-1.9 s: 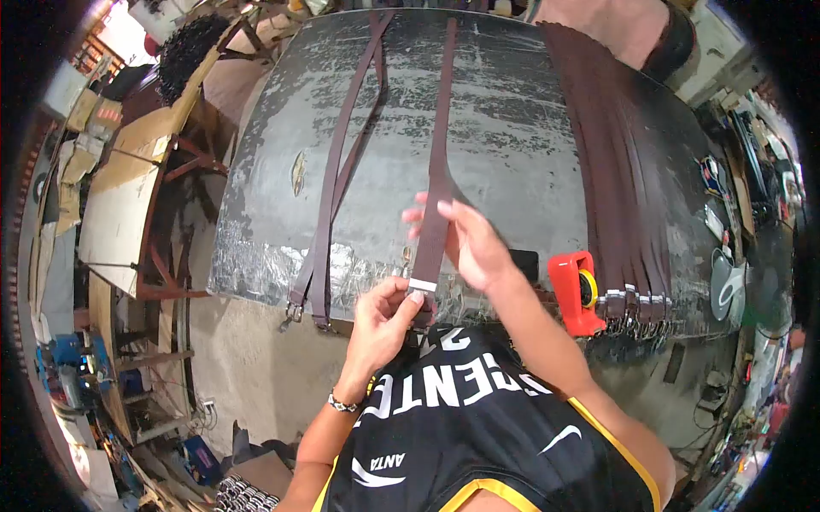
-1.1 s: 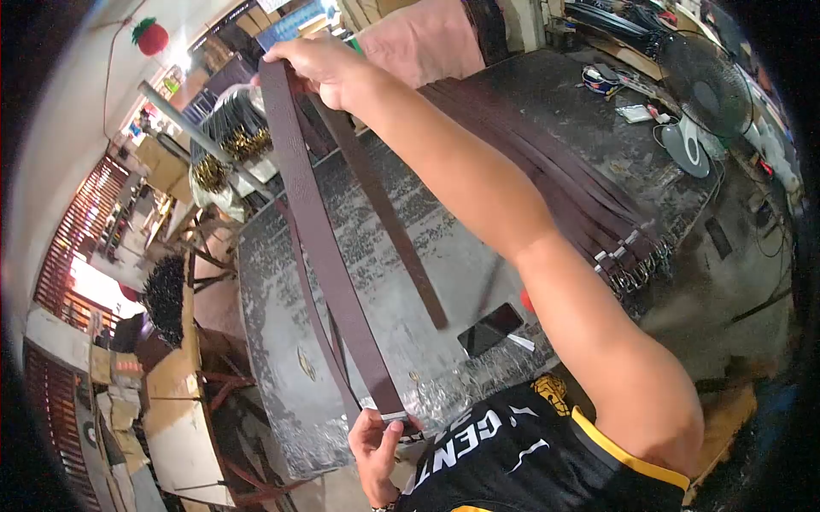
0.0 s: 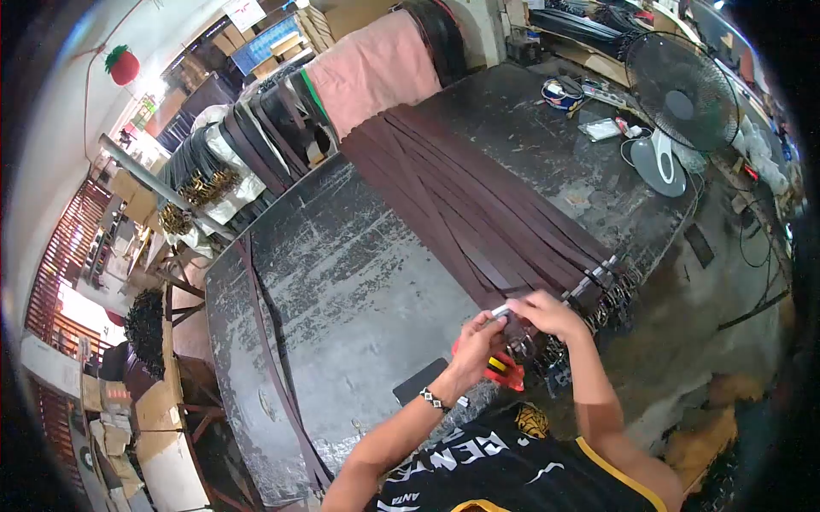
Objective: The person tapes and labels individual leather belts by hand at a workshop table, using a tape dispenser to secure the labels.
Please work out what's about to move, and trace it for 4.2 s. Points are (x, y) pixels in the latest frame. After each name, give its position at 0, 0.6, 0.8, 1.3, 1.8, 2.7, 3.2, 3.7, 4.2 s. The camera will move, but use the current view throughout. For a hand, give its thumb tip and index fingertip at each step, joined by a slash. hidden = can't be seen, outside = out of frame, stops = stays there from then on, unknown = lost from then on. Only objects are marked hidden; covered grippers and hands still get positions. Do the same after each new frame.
brown leather belt: (442, 220) (511, 222) (515, 256) (494, 246) (495, 263) (478, 281) (476, 248) (484, 262) (464, 268)
left hand: (501, 322)/(503, 319) (565, 343)/(570, 322) (530, 362)/(537, 357) (500, 373)/(509, 373) (490, 377)/(500, 378) (461, 388)/(470, 387) (455, 389)/(465, 387) (423, 404)/(428, 402) (411, 429)/(415, 428)
right hand: (510, 303)/(516, 320) (618, 303)/(611, 308) (627, 343)/(624, 347) (590, 324)/(587, 329) (593, 345)/(592, 345) (568, 365)/(575, 357) (537, 320)/(547, 317) (549, 356)/(562, 334) (539, 349)/(548, 333)

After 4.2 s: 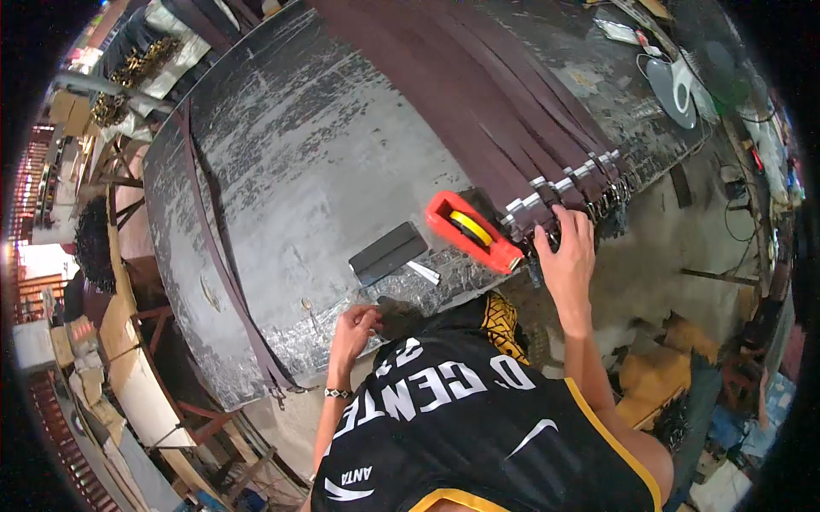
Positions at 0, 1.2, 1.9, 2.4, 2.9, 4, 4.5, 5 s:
brown leather belt: (209, 243) (192, 257) (144, 360) (142, 368) (147, 370) (149, 372) (150, 373) (154, 385)
white paper label strip: (425, 270) (427, 275) (255, 343) (251, 363) (251, 371) (250, 374) (251, 376) (246, 383)
left hand: (371, 313)/(376, 311) (291, 386)/(277, 389) (248, 372)/(245, 366) (255, 373)/(254, 370) (251, 377)/(256, 373) (247, 380)/(253, 376) (249, 382)/(253, 376) (243, 397)/(239, 396)
right hand: (544, 228)/(559, 210) (434, 290)/(440, 285) (259, 346)/(257, 340) (254, 362)/(246, 350) (255, 369)/(249, 359) (254, 363)/(259, 360) (252, 373)/(260, 373) (247, 381)/(253, 382)

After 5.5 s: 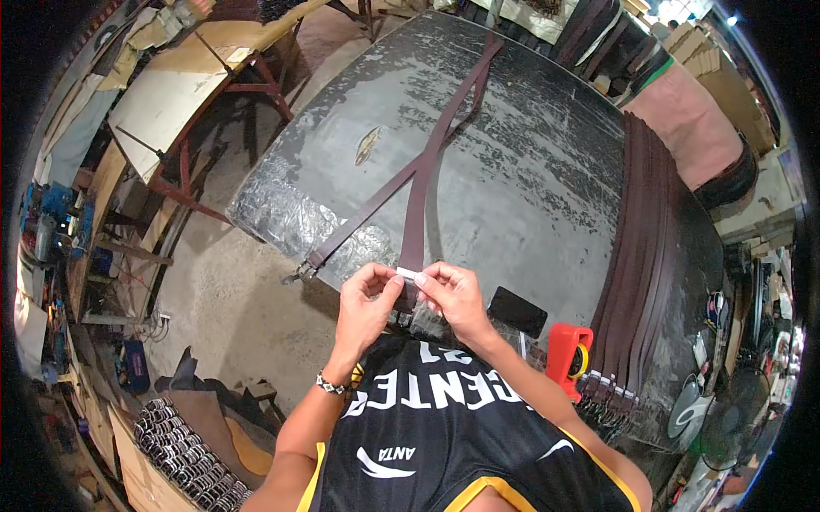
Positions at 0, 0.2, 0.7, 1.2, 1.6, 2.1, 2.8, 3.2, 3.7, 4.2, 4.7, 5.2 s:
brown leather belt: (425, 166) (426, 166) (425, 169) (423, 169) (423, 170) (419, 170) (425, 160) (402, 170) (414, 167) (421, 162) (426, 165) (429, 168)
white paper label strip: (410, 274) (409, 272) (410, 271) (408, 272) (405, 277) (403, 274) (369, 262) (392, 264) (400, 264) (410, 263) (422, 272) (428, 273)
left hand: (397, 277)/(397, 278) (399, 276)/(402, 276) (399, 274)/(404, 279) (397, 276)/(401, 282) (396, 277)/(399, 285) (393, 276)/(397, 280) (361, 263)/(369, 271) (377, 265)/(399, 276) (384, 269)/(397, 282) (400, 262)/(408, 269) (411, 271)/(413, 276) (419, 272)/(419, 279)
right hand: (419, 278)/(417, 283) (420, 275)/(417, 282) (422, 273)/(422, 282) (413, 281)/(416, 289) (413, 282)/(412, 292) (410, 280)/(415, 288) (380, 262)/(374, 260) (399, 265)/(404, 268) (405, 269)/(410, 269) (418, 265)/(420, 267) (424, 275)/(438, 284) (431, 275)/(444, 283)

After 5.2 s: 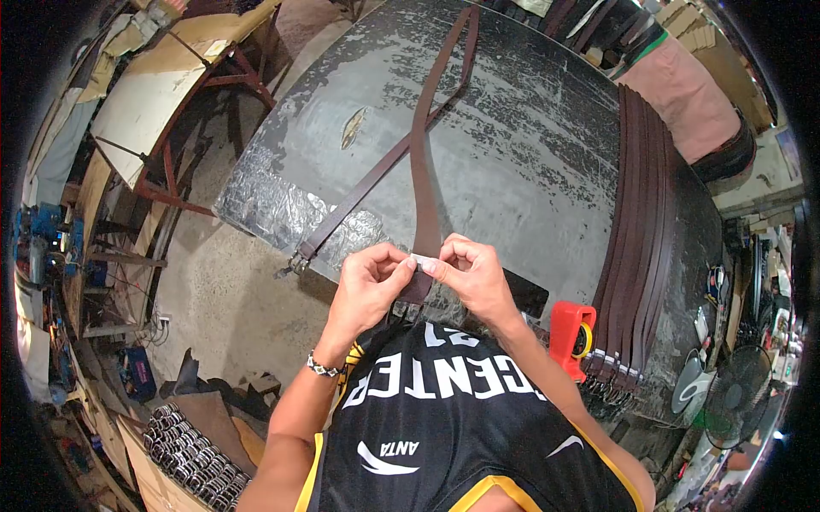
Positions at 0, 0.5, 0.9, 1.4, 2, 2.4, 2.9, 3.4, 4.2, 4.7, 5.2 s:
brown leather belt: (418, 148) (419, 151) (417, 154) (415, 151) (419, 154) (419, 156) (419, 158) (422, 157) (463, 163) (443, 167) (435, 167)
white paper label strip: (423, 261) (423, 262) (420, 264) (421, 260) (423, 261) (422, 262) (424, 264) (425, 261) (450, 267) (441, 270) (438, 269)
left hand: (414, 261)/(414, 269) (414, 264)/(414, 269) (417, 269)/(416, 272) (414, 262)/(415, 265) (414, 265)/(415, 269) (414, 267)/(415, 268) (421, 281)/(426, 275) (421, 274)/(425, 276) (445, 280)/(447, 280) (432, 277)/(435, 283) (429, 274)/(431, 281)
right hand: (426, 264)/(440, 271) (425, 267)/(444, 274) (426, 268)/(444, 275) (430, 267)/(429, 268) (434, 268)/(436, 271) (432, 267)/(438, 274) (431, 267)/(444, 275) (444, 265)/(440, 269) (465, 280)/(459, 283) (450, 279)/(453, 283) (448, 274)/(448, 281)

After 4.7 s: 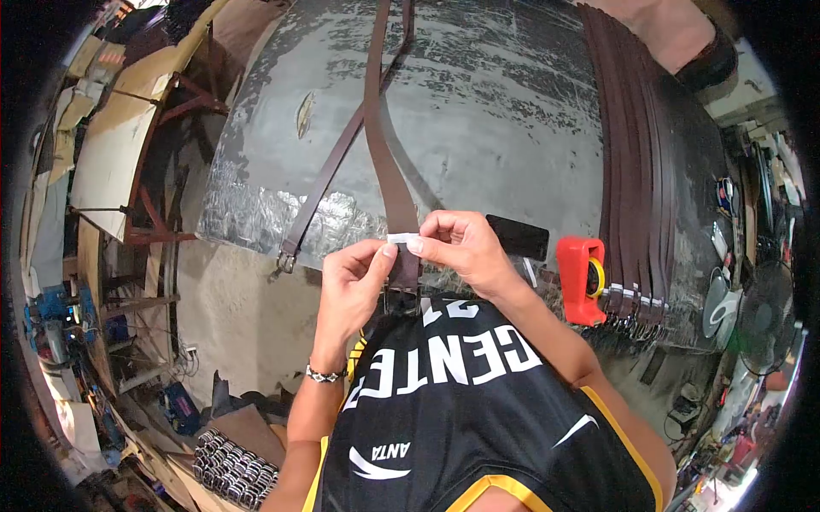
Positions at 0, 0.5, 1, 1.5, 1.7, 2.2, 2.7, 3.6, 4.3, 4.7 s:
left hand: (393, 249)/(400, 253) (389, 246)/(396, 252) (389, 244)/(393, 259) (392, 242)/(399, 252) (393, 245)/(401, 253) (401, 258)/(407, 256) (394, 252)/(403, 258) (401, 266)/(387, 222) (398, 272)/(387, 240) (396, 270)/(385, 239)

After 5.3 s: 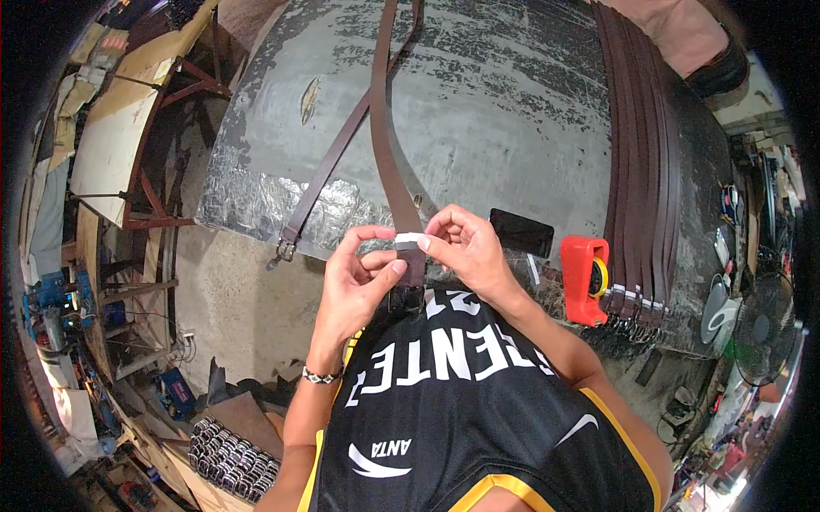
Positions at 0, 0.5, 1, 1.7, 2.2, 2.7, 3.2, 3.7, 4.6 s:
brown leather belt: (378, 123) (379, 123) (379, 123) (379, 124) (385, 125) (386, 123) (389, 125) (387, 127) (456, 85)
left hand: (403, 263)/(392, 233) (399, 258)/(392, 235) (398, 244)/(401, 249) (395, 245)/(398, 253) (405, 242)/(408, 249) (409, 241)/(411, 244) (406, 249)/(412, 246) (415, 261)/(420, 253) (405, 237)/(409, 238)
right hand: (422, 242)/(428, 238) (422, 242)/(423, 233) (422, 242)/(425, 233) (420, 248)/(424, 250) (428, 247)/(436, 251) (430, 245)/(439, 247) (431, 245)/(444, 247) (430, 247)/(444, 251) (616, 311)/(613, 311)

